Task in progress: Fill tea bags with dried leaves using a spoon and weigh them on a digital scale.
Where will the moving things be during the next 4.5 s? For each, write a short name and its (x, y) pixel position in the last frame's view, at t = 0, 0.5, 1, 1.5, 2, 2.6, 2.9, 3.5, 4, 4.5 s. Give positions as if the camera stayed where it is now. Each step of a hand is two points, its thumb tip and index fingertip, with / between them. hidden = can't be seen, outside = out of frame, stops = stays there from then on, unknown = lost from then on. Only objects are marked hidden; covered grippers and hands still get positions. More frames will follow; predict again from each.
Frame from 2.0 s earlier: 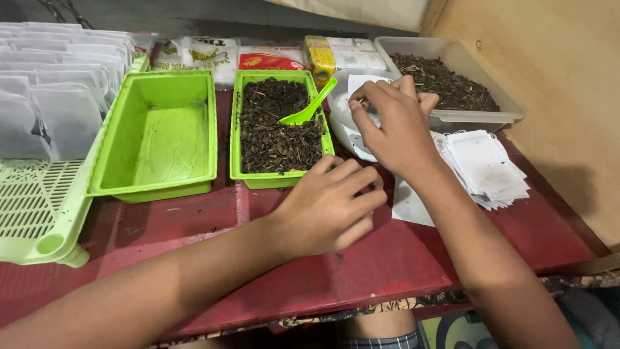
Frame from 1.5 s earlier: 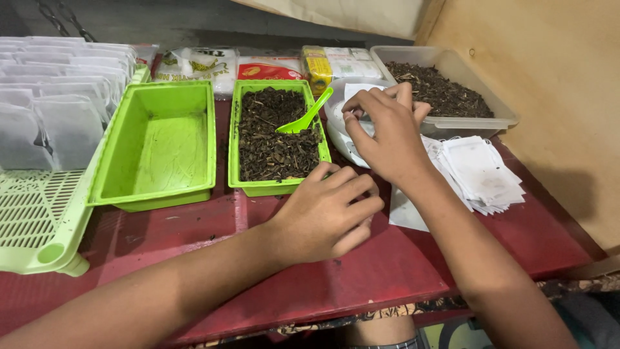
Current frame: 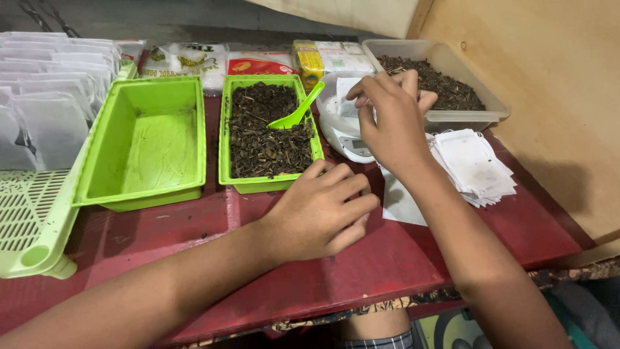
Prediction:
filled white tea bag: (350, 96) (353, 98) (353, 98) (353, 98) (353, 98) (364, 96) (366, 85) (352, 67) (250, 57) (6, 124)
left hand: (365, 218)/(363, 208) (366, 217)/(364, 207) (379, 250)/(370, 239) (543, 277)/(524, 227) (389, 226)/(368, 177) (372, 94)/(373, 87) (355, 98)/(345, 63) (349, 56)/(320, 36) (239, 53)/(235, 50) outside
right hand: (366, 107)/(350, 102) (391, 116)/(359, 105) (389, 126)/(361, 121) (394, 118)/(366, 108) (385, 100)/(376, 95) (361, 101)/(363, 124) (377, 89)/(368, 92) (372, 77)/(371, 68) (263, 62)/(259, 52) (37, 137)/(5, 125)

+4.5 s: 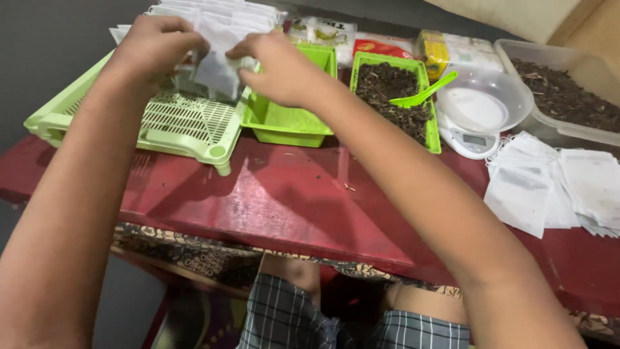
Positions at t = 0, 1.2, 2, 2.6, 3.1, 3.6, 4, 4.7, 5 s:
filled white tea bag: (219, 56) (227, 81) stops
white drawstring tea bag: hidden (585, 182) (585, 182) (612, 183) (609, 183) (549, 180) (394, 90) (360, 79) (360, 75)
left hand: (205, 48)/(204, 47) (419, 55)/(392, 50) (572, 193)/(569, 180) (583, 175)/(596, 145) (603, 175)/(601, 125) (554, 155)/(579, 133) (418, 60)/(419, 62) (385, 53)/(384, 48) (378, 39)/(381, 58)
right hand: (242, 68)/(223, 55) (592, 90)/(594, 106) (613, 186)/outside outside outside (583, 156)/(595, 138) (487, 52)/(487, 26) (450, 91)/(451, 75) (454, 88)/(452, 84)

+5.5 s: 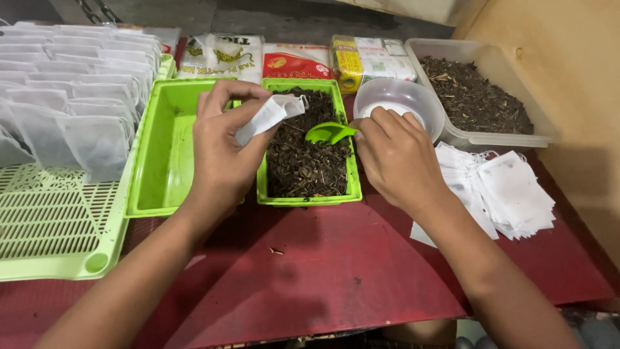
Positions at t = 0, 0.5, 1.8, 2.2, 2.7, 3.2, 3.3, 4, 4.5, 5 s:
white drawstring tea bag: (269, 116) (261, 109) (263, 111) (261, 107) (265, 109) (257, 107) (253, 106) (257, 108) (260, 111) (261, 112)
green plastic spoon: (337, 132) (316, 133) (327, 153) (328, 136) (322, 154) (328, 137) (336, 132) (337, 147) (355, 113) (352, 126)
left hand: (281, 117)/(284, 112) (267, 107)/(277, 104) (265, 106)/(279, 113) (256, 102)/(275, 108) (268, 106)/(276, 110) (248, 97)/(267, 107) (242, 95)/(264, 110) (248, 97)/(265, 104) (251, 100)/(270, 100) (252, 100)/(270, 101)
right hand: (358, 132)/(360, 135) (357, 140)/(340, 124) (349, 143)/(337, 144) (353, 132)/(343, 130) (346, 147)/(333, 148) (353, 132)/(344, 130) (363, 126)/(357, 120) (374, 140)/(348, 149) (387, 111)/(379, 103) (374, 119)/(365, 110)

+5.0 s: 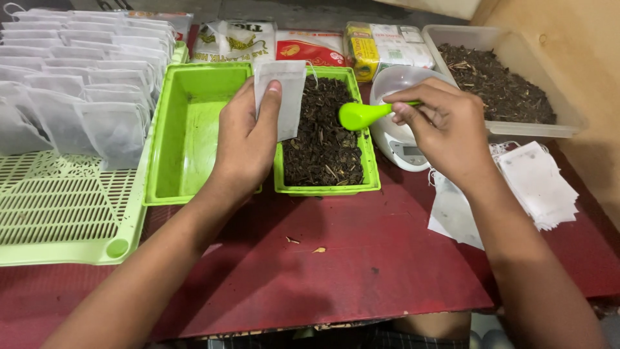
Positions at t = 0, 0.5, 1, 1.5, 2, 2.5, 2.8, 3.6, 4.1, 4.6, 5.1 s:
white drawstring tea bag: (281, 98) (285, 95) (287, 95) (288, 98) (294, 110) (291, 97) (297, 102) (295, 108) (295, 109) (306, 121) (299, 121)
green plastic spoon: (372, 113) (359, 125) (356, 152) (341, 140) (335, 135) (346, 135) (359, 127) (352, 124) (364, 113) (379, 104) (385, 100)
left hand: (273, 85)/(290, 87) (283, 88)/(293, 99) (284, 88)/(283, 93) (281, 87)/(284, 93) (289, 92)/(291, 93) (271, 81)/(273, 121) (273, 87)/(291, 94) (276, 90)/(286, 87) (270, 90)/(284, 89) (291, 103)/(302, 99) (291, 106)/(312, 92)
right hand: (396, 106)/(388, 97) (384, 115)/(374, 107) (381, 135)/(368, 135) (369, 133)/(344, 133) (346, 133)/(344, 135) (350, 129)/(349, 120) (359, 129)/(360, 120) (362, 127)/(361, 115) (384, 106)/(383, 96) (403, 92)/(399, 84) (408, 88)/(407, 80)

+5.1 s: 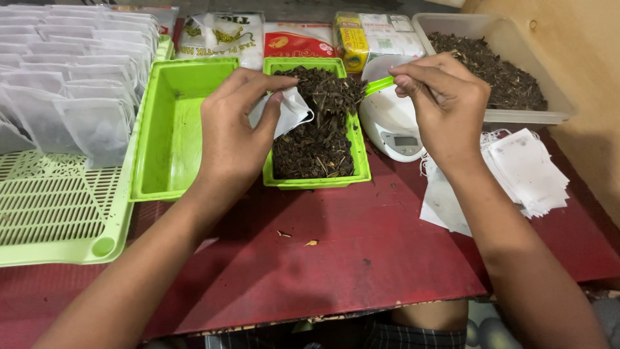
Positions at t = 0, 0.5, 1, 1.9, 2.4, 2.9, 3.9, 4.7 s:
white drawstring tea bag: (284, 111) (291, 117) (301, 121) (306, 127) (306, 125) (307, 123) (302, 115) (287, 110)
green plastic spoon: (371, 88) (364, 96) (364, 96) (358, 100) (340, 104) (338, 103) (339, 85) (342, 98)
left hand: (275, 96)/(296, 81) (289, 97)/(299, 85) (322, 140)/(315, 83) (322, 153)/(313, 86) (328, 147)/(320, 91) (320, 125)/(317, 87) (309, 105)/(313, 83) (298, 103)/(283, 92)
right hand: (394, 75)/(393, 67) (386, 81)/(382, 76) (387, 81)/(382, 76) (373, 92)/(376, 82) (359, 106)/(369, 98) (359, 105)/(370, 101) (375, 90)/(392, 99) (367, 102)/(372, 105)

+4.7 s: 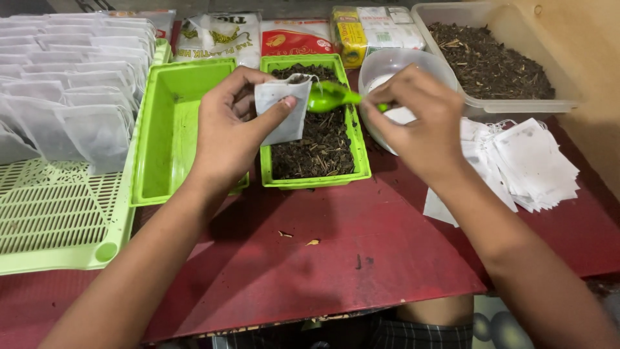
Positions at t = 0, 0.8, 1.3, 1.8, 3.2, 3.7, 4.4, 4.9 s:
white drawstring tea bag: (282, 110) (322, 123) (328, 119) (336, 106) (320, 90) (319, 93) (325, 101) (330, 102)
green plastic spoon: (337, 96) (350, 113) (359, 124) (359, 124) (359, 124) (359, 124) hidden hidden
left hand: (292, 102)/(277, 92) (319, 130)/(305, 115) (307, 109)/(296, 110) (289, 113)/(284, 107) (323, 137)/(320, 107) (320, 136)/(321, 122) (317, 125)/(309, 123) (321, 130)/(319, 114)
right hand: (363, 99)/(368, 101) (339, 119)/(351, 112) (351, 105)/(354, 102) (363, 92)/(369, 91) (338, 122)/(345, 129) (330, 131)/(338, 122) (325, 139)/(328, 113) (328, 136)/(329, 116)

